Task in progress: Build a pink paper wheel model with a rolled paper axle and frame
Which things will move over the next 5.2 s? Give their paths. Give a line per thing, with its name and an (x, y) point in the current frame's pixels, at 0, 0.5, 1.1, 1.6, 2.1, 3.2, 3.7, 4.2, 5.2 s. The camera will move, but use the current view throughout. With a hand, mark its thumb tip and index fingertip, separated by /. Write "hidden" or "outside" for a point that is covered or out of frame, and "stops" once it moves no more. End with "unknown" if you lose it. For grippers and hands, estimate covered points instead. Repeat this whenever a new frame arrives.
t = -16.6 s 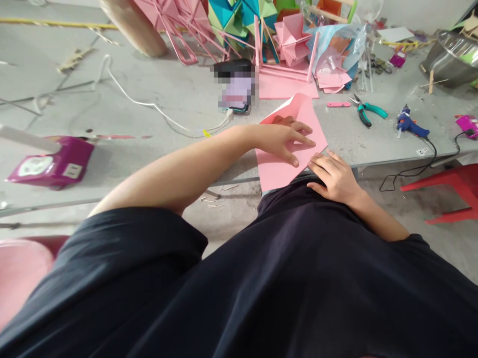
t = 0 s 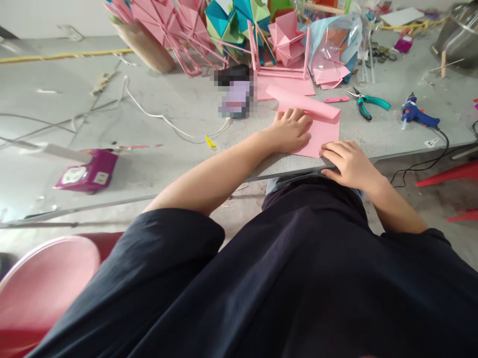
pink paper sheet: (310, 124) (310, 126) (309, 127) (308, 128) (308, 127) (308, 122) (300, 118) stops
left hand: (307, 135)/(310, 121) (307, 135)/(314, 118) (306, 137)/(312, 123) (315, 138)/(315, 120) (321, 144)/(318, 117) (320, 144)/(319, 117) (307, 142)/(311, 121) (316, 144)/(318, 124) (316, 146)/(319, 122)
right hand: (321, 170)/(315, 156) (325, 171)/(322, 156) (331, 172)/(327, 162) (333, 172)/(328, 163) (333, 170)/(329, 161) (332, 169)/(328, 159) (323, 168)/(320, 160) (321, 171)/(316, 162) (319, 172)/(315, 161)

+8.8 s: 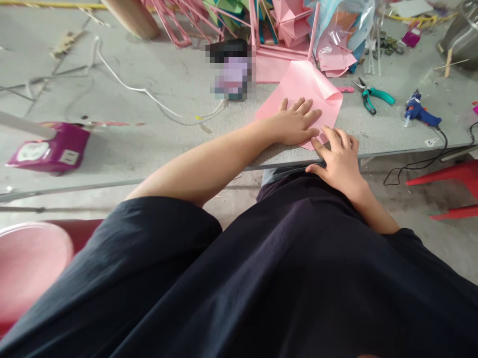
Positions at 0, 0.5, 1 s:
left hand: (317, 131)/(321, 113) (315, 149)/(325, 123) (313, 150)/(324, 123)

